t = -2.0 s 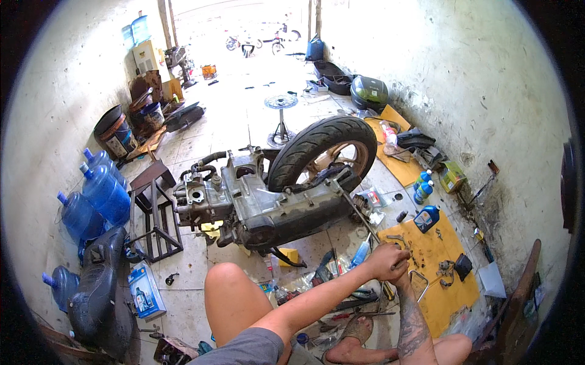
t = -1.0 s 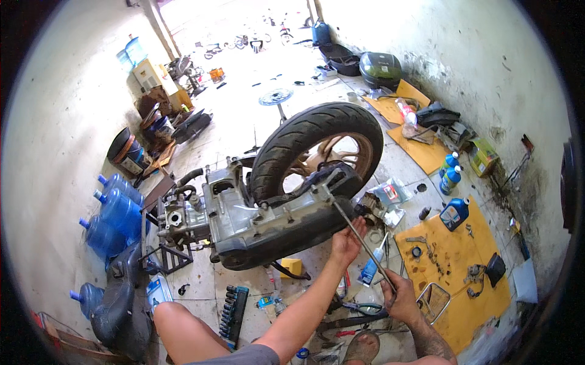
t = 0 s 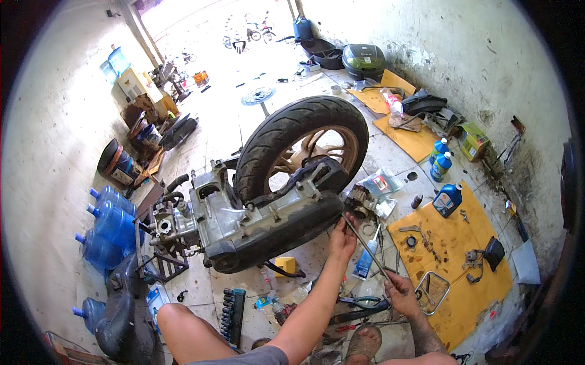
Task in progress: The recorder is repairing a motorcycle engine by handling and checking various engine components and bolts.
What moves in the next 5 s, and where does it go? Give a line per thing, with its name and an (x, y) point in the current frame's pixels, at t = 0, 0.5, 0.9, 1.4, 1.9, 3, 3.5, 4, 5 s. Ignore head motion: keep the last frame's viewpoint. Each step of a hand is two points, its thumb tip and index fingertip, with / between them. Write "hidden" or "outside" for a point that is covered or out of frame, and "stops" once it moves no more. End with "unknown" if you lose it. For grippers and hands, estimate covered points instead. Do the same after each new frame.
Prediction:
left hand: (340, 218)/(344, 215) (376, 249)/(387, 254) (376, 246)/(383, 251) (370, 242)/(379, 243) (370, 239)/(378, 241) (364, 233)/(372, 234) (362, 230)/(370, 232) (357, 228)/(363, 229) (396, 294)/(408, 281)
right hand: (386, 282)/(383, 276) (391, 273)/(387, 272) (389, 317)/(391, 318) (397, 304)/(393, 293) (397, 304)/(392, 288) (395, 301)/(392, 285) (394, 301)/(389, 291) (385, 283)/(388, 267) (376, 281)/(377, 265)

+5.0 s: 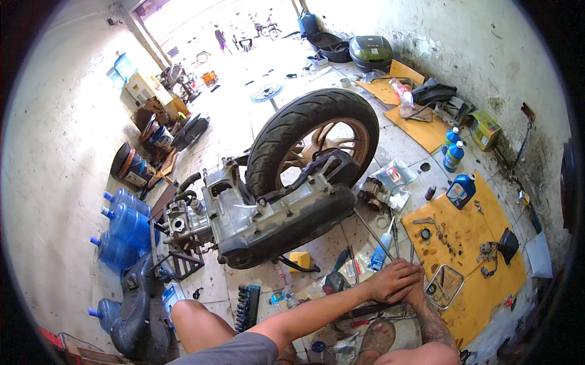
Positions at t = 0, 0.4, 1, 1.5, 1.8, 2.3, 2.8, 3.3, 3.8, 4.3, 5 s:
long metal T-handle socket wrench: (380, 245) (381, 245) (387, 250) (282, 303) (262, 299) (257, 290) (264, 288) (259, 296) (254, 294) stops
left hand: (409, 288)/(421, 275) (413, 281)/(414, 275) (349, 314)/(353, 295) (253, 277)/(252, 262) (245, 265)/(240, 251) (247, 264)/(241, 247) (280, 309)/(290, 321) (267, 302)/(280, 308) (263, 300)/(272, 302) (258, 293)/(270, 293) (262, 290)/(272, 288)
right hand: (390, 275)/(391, 258) (386, 274)/(389, 258) (411, 283)/(411, 273) (319, 346)/(318, 332) (278, 343)/(281, 333) (271, 335)/(275, 324) (301, 338)/(294, 334) outside (295, 358)/(293, 349) outside (275, 341)/(279, 331)

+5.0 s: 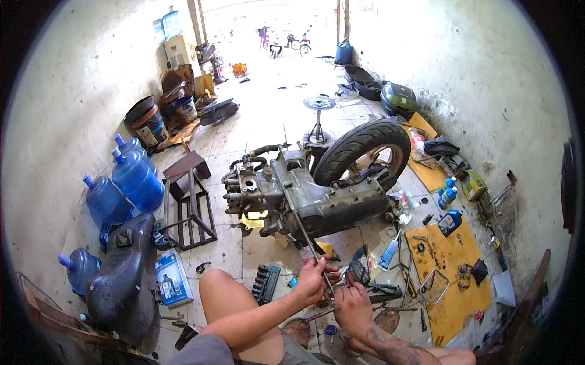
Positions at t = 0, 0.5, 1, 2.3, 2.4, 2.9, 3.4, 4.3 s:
long metal T-handle socket wrench: (315, 257) (318, 262) (315, 261) (314, 258) (314, 256) (316, 279) (307, 276) (309, 276)
left hand: (321, 258)/(329, 258) (307, 233)/(293, 219) (307, 232)/(292, 217) (375, 307)/(385, 290) (342, 270)/(345, 262) (287, 232)/(292, 233) (290, 237)/(293, 234) (310, 271)/(313, 274)
right hand: (334, 303)/(338, 294) (327, 309)/(329, 309) (318, 299)/(329, 281) (329, 308)/(330, 297) (325, 300)/(324, 290) (329, 310)/(325, 304) (310, 311)/(318, 294) (312, 293)/(313, 297)

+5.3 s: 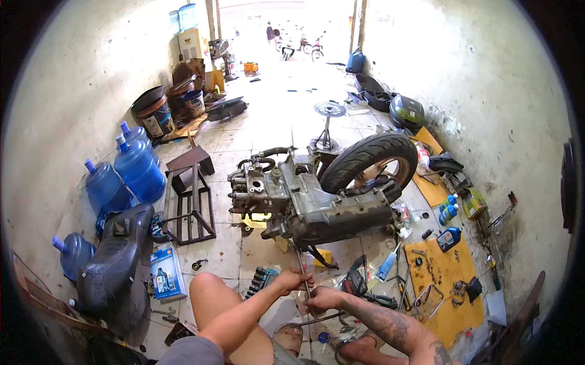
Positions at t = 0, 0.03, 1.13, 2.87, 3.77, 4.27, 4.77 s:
left hand: (309, 273)/(312, 277) (309, 274)/(311, 277) (317, 288)/(321, 299) (310, 279)/(315, 284) (299, 251)/(288, 239) stops
right hand: (305, 303)/(307, 306) (305, 304)/(307, 307) (324, 328)/(322, 313) (325, 303)/(313, 307) (330, 309)/(313, 315) (322, 310)/(323, 313) (310, 312)/(311, 307)

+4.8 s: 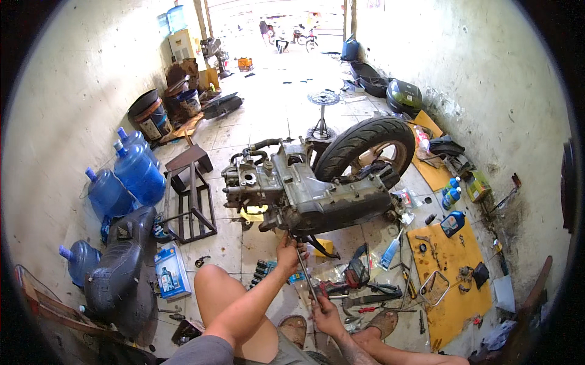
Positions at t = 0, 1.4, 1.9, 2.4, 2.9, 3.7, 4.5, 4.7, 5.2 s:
long metal T-handle socket wrench: (307, 278) (306, 272) (306, 274) (382, 287) (439, 299) (375, 253) (369, 252) (370, 256) (342, 264)
left hand: (296, 240)/(287, 229) (315, 292)/(325, 293) (301, 271)/(309, 273) (299, 226)/(309, 220) (297, 228)/(298, 224) (353, 219)/(354, 217) (350, 220)/(351, 217) (352, 221)/(353, 219) (317, 224)/(316, 221)
right hand: (310, 303)/(312, 298) (314, 305)/(319, 304) (312, 305)/(319, 303) (398, 310)/(401, 310) (437, 319)/(436, 316) (391, 279)/(390, 274) (385, 271)/(377, 272) (383, 283)/(386, 270) (363, 292)/(364, 275)

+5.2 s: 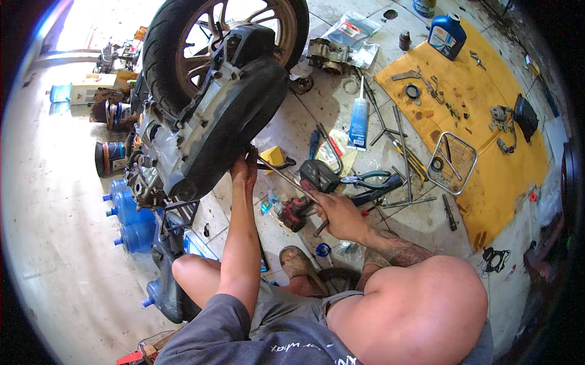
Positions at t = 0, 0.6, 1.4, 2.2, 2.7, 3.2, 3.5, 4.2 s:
long metal T-handle socket wrench: (288, 180) (289, 188) (317, 154) (323, 150) (321, 140) (323, 145) stops
left hand: (243, 145)/(241, 142) (239, 155)/(239, 149) (271, 112)/(274, 109) (279, 109)/(280, 106) (293, 120)/(308, 116) (339, 146)/(348, 156) (332, 142)/(341, 150) (328, 137)/(336, 139)
right hand: (323, 213)/(313, 190) (322, 223)/(316, 201) (353, 197)/(344, 170) (355, 189)/(348, 170) (354, 173)/(348, 156) (374, 198)/(373, 196) (352, 243)/(352, 245) (377, 197)/(373, 179)

